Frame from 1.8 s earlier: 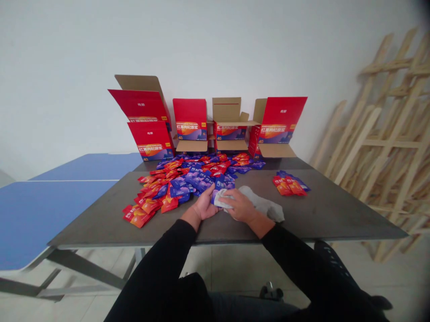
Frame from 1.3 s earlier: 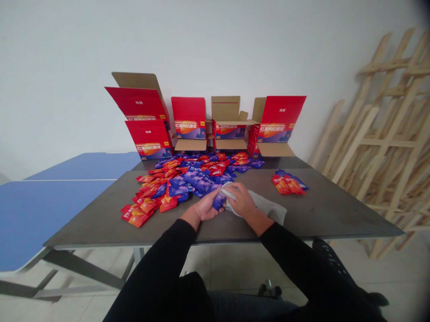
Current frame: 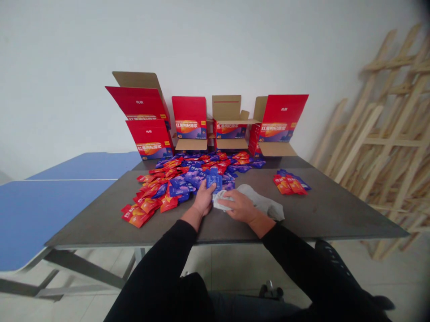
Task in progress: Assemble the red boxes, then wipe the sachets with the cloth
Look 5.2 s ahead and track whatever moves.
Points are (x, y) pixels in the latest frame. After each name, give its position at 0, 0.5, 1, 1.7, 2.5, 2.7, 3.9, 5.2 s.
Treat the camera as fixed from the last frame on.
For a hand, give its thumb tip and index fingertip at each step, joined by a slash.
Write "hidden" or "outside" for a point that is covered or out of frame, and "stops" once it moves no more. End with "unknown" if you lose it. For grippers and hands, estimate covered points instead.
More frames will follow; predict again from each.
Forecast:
grey cloth: (261, 203) (265, 205) (271, 206) (260, 204) (269, 206) (268, 205) (266, 205) (235, 207)
blue-purple sachet: (214, 184) (222, 202) (226, 197) (218, 191) (225, 199) (220, 196) (222, 199) (244, 173)
left hand: (219, 182)/(214, 181) (224, 186)/(224, 190) (226, 190)/(228, 192) (220, 182)/(231, 191) (224, 187)/(231, 195) (218, 183)/(227, 188) (223, 186)/(230, 197) (222, 184)/(221, 179)
right hand: (225, 207)/(217, 203) (227, 201)/(220, 195) (238, 187)/(235, 181) (221, 207)/(215, 203) (238, 182)/(237, 180) (234, 187)/(233, 182) (235, 183)/(235, 182) (246, 174)/(242, 177)

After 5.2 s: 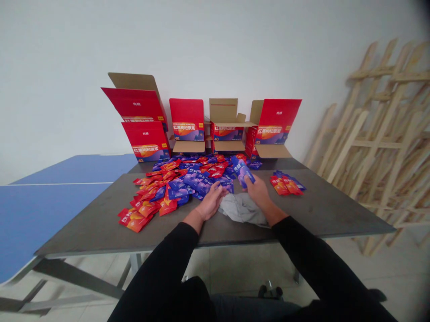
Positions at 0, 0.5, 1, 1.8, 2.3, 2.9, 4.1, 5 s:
grey cloth: (242, 208) (242, 208) (242, 208) (242, 208) (242, 208) (242, 208) (267, 207) (268, 206)
blue-purple sachet: (245, 174) (285, 176) (294, 181) (299, 184) stops
blue-purple sachet: hidden hidden hidden (223, 181) (219, 183) (222, 189) (215, 191) (221, 203)
left hand: (222, 185)/(220, 181) (226, 187)/(227, 186) (227, 189)/(229, 188) (232, 198)/(233, 196) (232, 197)/(232, 196) (216, 182)/(227, 186) (209, 182)/(221, 183) (222, 188)/(232, 192)
right hand: (245, 176)/(241, 178) (288, 182)/(289, 176) (291, 182)/(296, 182) (224, 185)/(223, 177) (224, 181)/(220, 179) (228, 188)/(221, 188) (231, 197)/(224, 189) (226, 196)/(221, 191)

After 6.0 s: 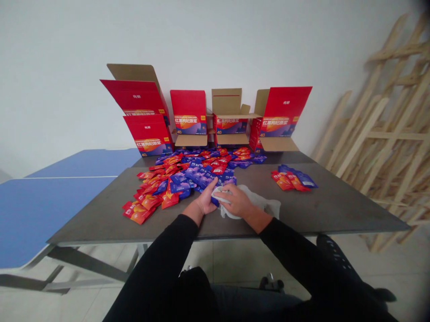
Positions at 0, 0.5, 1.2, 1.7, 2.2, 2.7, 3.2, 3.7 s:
blue-purple sachet: (215, 197) (216, 199) (219, 196) (216, 186) (218, 193) (221, 198) (217, 186) (220, 198)
left hand: (218, 179)/(228, 187) (225, 187)/(224, 190) (225, 187)/(226, 191) (218, 178)/(217, 177) (220, 180)/(226, 182) (223, 184)/(231, 188) (217, 178)/(227, 182) (224, 179)/(234, 187)
right hand: (218, 200)/(213, 197) (220, 198)/(214, 192) (236, 178)/(233, 177) (233, 182)/(230, 178) (223, 200)/(214, 196) (232, 185)/(227, 180) (220, 204)/(212, 201) (226, 189)/(221, 183)

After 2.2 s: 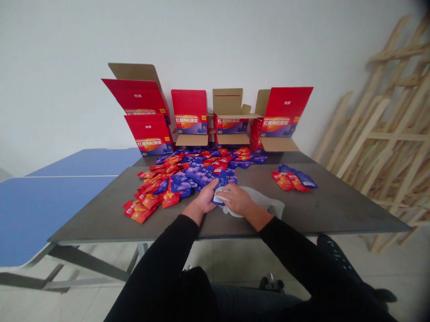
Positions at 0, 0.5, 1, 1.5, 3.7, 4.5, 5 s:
grey cloth: (259, 199) (264, 200) (257, 199) (260, 200) (249, 210) stops
blue-purple sachet: (219, 192) (222, 198) (218, 186) (220, 198) (289, 178) stops
blue-purple sachet: hidden hidden hidden hidden (229, 178) (230, 174) (242, 168)
left hand: (220, 179)/(227, 181) (224, 183)/(231, 187) (217, 177)/(228, 182) (224, 179)/(235, 187) (237, 204)/(238, 192) (236, 205)/(238, 192) (235, 199)/(237, 192)
right hand: (223, 199)/(215, 196) (232, 184)/(228, 179) (220, 204)/(213, 200) (227, 188)/(222, 182) (234, 183)/(238, 179) (228, 186)/(232, 164) (240, 167)/(251, 151)

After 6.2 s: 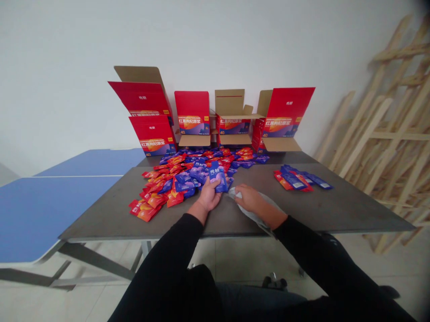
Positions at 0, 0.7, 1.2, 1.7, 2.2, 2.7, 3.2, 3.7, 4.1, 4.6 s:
grey cloth: (251, 211) (261, 198) (268, 198) (263, 200) (264, 201) (269, 199) (255, 203) (261, 197) (268, 199) (269, 199)
blue-purple sachet: (217, 178) (225, 182) (230, 194) (223, 191) (226, 197) (229, 194) (225, 184) (225, 183) (228, 195) (228, 193)
left hand: (223, 180)/(218, 171) (224, 179)/(224, 177) (231, 186)/(234, 184) (222, 179)/(230, 186) (228, 182)/(235, 189) (226, 183)/(237, 189) (226, 184)/(227, 181) (226, 179)/(223, 179) (228, 183)/(232, 185) (224, 181)/(236, 186)
right hand: (234, 198)/(234, 196) (229, 200)/(221, 199) (242, 184)/(235, 179) (230, 198)/(223, 195) (232, 191)/(224, 186) (243, 181)/(236, 176) (246, 176)/(241, 172) (228, 202)/(221, 200) (235, 191)/(228, 186) (245, 181)/(239, 176)

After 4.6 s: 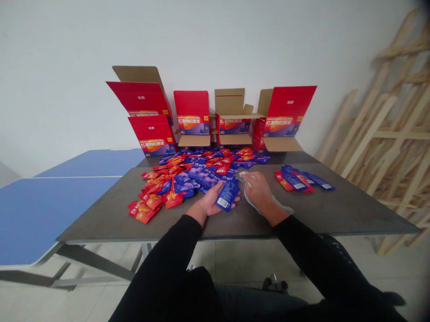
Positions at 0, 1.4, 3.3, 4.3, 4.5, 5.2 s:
grey cloth: (270, 200) (262, 200) (243, 209) stops
blue-purple sachet: (228, 194) (224, 196) hidden (308, 182) stops
left hand: (224, 182)/(236, 187) (228, 192)/(235, 189) (235, 189)/(236, 187) (232, 196)/(233, 195) (232, 195)/(233, 195) (228, 181)/(227, 180)

